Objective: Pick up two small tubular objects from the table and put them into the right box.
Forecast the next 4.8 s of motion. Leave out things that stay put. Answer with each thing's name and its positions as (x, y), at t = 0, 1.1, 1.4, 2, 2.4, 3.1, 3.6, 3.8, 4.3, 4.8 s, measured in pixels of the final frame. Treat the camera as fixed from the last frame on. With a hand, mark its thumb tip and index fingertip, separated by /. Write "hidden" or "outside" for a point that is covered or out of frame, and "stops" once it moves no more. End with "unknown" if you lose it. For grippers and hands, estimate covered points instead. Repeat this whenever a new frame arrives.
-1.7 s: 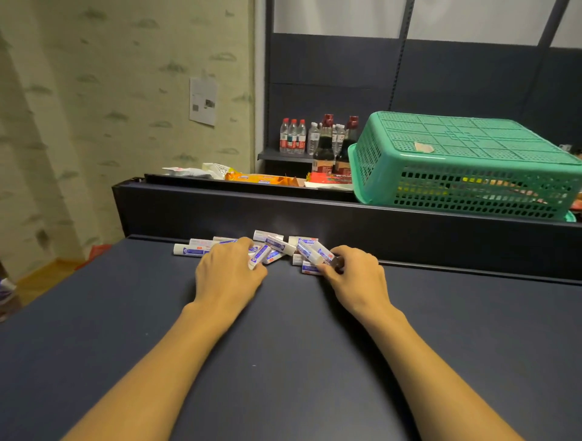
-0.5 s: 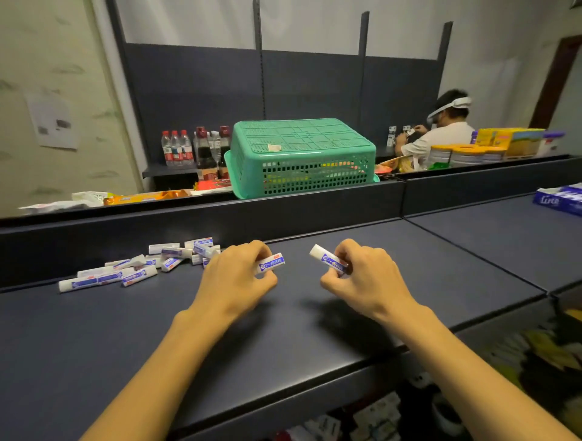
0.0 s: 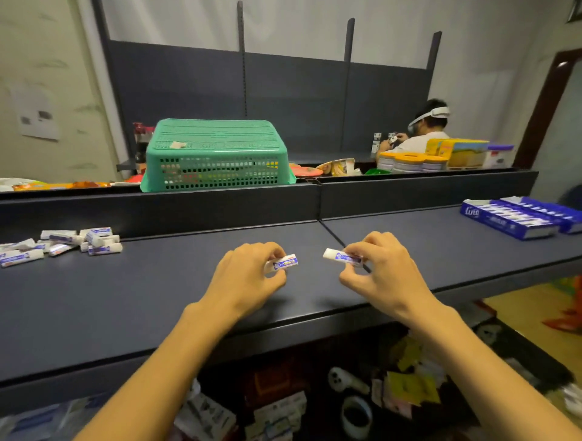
white glue stick with blue label: (283, 263) (516, 206) (548, 203) (551, 203) (546, 203) (543, 206) (545, 207) (546, 207) (547, 207) (550, 203)
white glue stick with blue label: (343, 257) (538, 211) (559, 204) (555, 205) (562, 213) (566, 224) (566, 225) (565, 228) (568, 227) (563, 223)
left hand: (284, 267)/(284, 256) (517, 211)/(510, 203) (553, 206)/(542, 201) (556, 204)/(545, 199) (552, 202)/(538, 200) (550, 205)/(535, 202) (552, 206)/(537, 202) (553, 206)/(537, 201) (553, 205)/(538, 201) (555, 206)/(546, 200)
right hand: (344, 268)/(343, 255) (546, 217)/(544, 207) (574, 208)/(563, 198) (566, 212)/(561, 205) (576, 213)/(561, 209) (572, 216)/(564, 217) (571, 216)/(563, 216) (570, 220)/(562, 218) (572, 221)/(570, 218) (574, 211)/(565, 209)

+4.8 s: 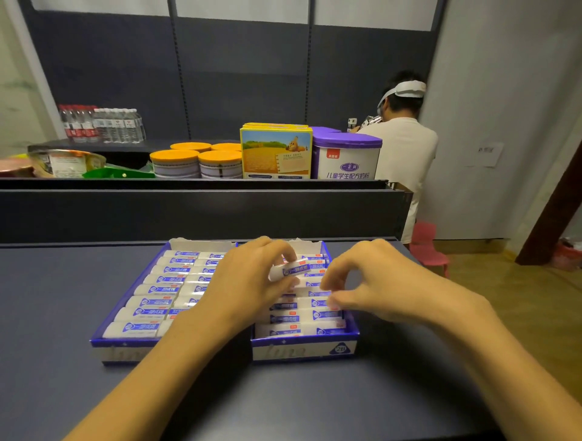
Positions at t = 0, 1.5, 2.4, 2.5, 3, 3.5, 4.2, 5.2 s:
white glue stick with blue label: (290, 269) (335, 321) (330, 326) (330, 328) (334, 326) (330, 322) (330, 322) hidden
left hand: (303, 276)/(297, 259) (325, 309)/(338, 303) (326, 320)/(344, 309) (326, 320)/(344, 311) (321, 318)/(341, 316) (280, 278)/(283, 265) outside outside
right hand: (322, 298)/(316, 288) (338, 264)/(344, 264) (339, 264)/(345, 264) (338, 265)/(343, 264) (336, 265)/(343, 264) (341, 249)/(343, 247) (40, 359)/(37, 343) outside

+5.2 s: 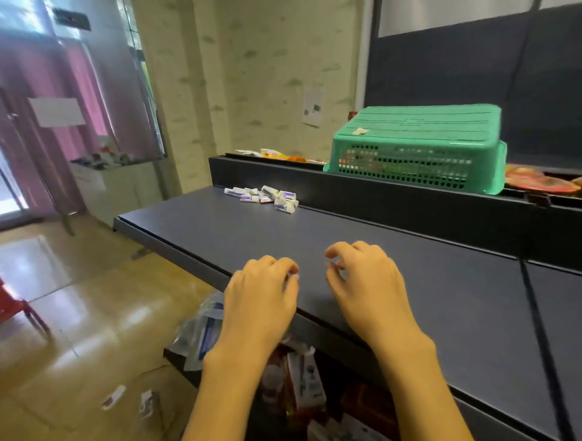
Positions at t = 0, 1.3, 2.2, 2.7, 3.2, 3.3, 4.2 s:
white glue stick with blue label: hidden (244, 195) (246, 195) (248, 191) (281, 201) (302, 206) outside
white glue stick with blue label: hidden (276, 195) (279, 195) (266, 194) (299, 219) (320, 231) outside
left hand: (297, 269)/(297, 263) (245, 195)/(250, 188) (246, 192)/(250, 190) (250, 192)/(255, 185) (281, 218)/(295, 192) (299, 225)/(313, 197) outside
right hand: (327, 256)/(324, 247) (271, 203)/(282, 199) (280, 203)/(284, 199) (268, 202)/(269, 200) (309, 209)/(313, 206) (329, 218)/(331, 220) outside

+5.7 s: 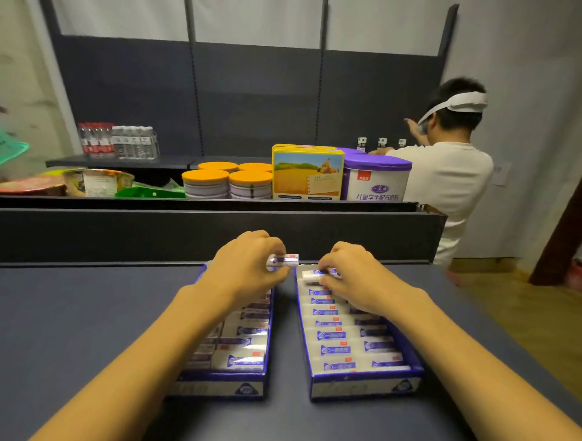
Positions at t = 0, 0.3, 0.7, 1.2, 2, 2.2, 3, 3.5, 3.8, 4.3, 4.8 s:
white glue stick with blue label: (283, 260) (282, 254) (306, 256) (349, 268) (353, 278) (352, 278) (352, 278) (354, 278) hidden hidden hidden
left hand: (292, 264)/(289, 252) (292, 257)/(285, 247) (315, 262)/(309, 249) (355, 276)/(352, 259) (355, 279)/(349, 266) (352, 278)/(348, 267) (334, 277)/(343, 271) (315, 264)/(320, 256) (268, 275)/(268, 264) outside outside
right hand: (314, 278)/(313, 268) (308, 280)/(304, 266) (352, 254)/(334, 239) (389, 251)/(377, 237) (389, 253)/(379, 241) (389, 253)/(379, 241) (386, 254)/(376, 245) (371, 242)/(362, 231) (310, 247)/(297, 235) outside outside

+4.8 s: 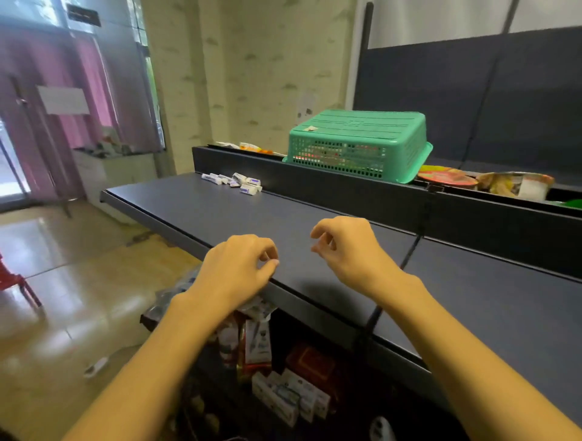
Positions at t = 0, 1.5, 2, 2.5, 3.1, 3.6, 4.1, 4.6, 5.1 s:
white glue stick with blue label: hidden (208, 173) (209, 176) (212, 178) (210, 176) (210, 171) (230, 186) (344, 240) outside
white glue stick with blue label: (248, 191) (248, 191) (247, 193) (237, 183) (232, 179) (230, 183) (264, 205) (392, 282) outside
left hand: (280, 257)/(277, 257) (209, 173)/(212, 175) (207, 173)/(212, 169) (212, 177)/(219, 175) (211, 175)/(215, 174) (210, 179)/(217, 168) (231, 200)/(234, 183) (344, 260)/(351, 243) outside
right hand: (314, 245)/(312, 235) (245, 188)/(250, 186) (248, 188)/(252, 188) (239, 181)/(237, 178) (230, 179)/(230, 172) (222, 183)/(234, 176) (257, 208)/(263, 201) (371, 280)/(393, 273) outside

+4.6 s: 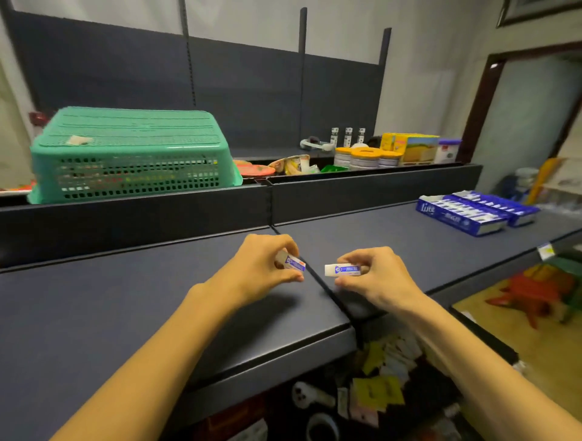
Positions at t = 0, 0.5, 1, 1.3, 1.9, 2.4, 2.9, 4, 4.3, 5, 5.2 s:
white glue stick with blue label: (291, 261) (408, 221) (497, 204) (506, 197) (479, 187) (463, 185) (461, 186) (465, 187) (482, 184) (482, 194) (481, 195)
white glue stick with blue label: (343, 270) (439, 226) (520, 212) (522, 199) (496, 188) (483, 189) (474, 200) (473, 201) (473, 201) hidden hidden
left hand: (304, 280)/(296, 260) (412, 227)/(410, 220) (503, 209)/(497, 200) (514, 198)/(506, 192) (485, 188)/(478, 185) (468, 184)/(459, 180) (465, 185)/(456, 180) (470, 186)/(461, 182) (487, 185)/(481, 180) (487, 195)/(480, 189) (486, 198)/(480, 192)
right hand: (332, 280)/(336, 263) (435, 233)/(434, 223) (515, 215)/(510, 206) (520, 202)/(513, 195) (494, 191)/(491, 187) (483, 191)/(477, 188) (474, 198)/(465, 195) (480, 184)/(479, 184) stops

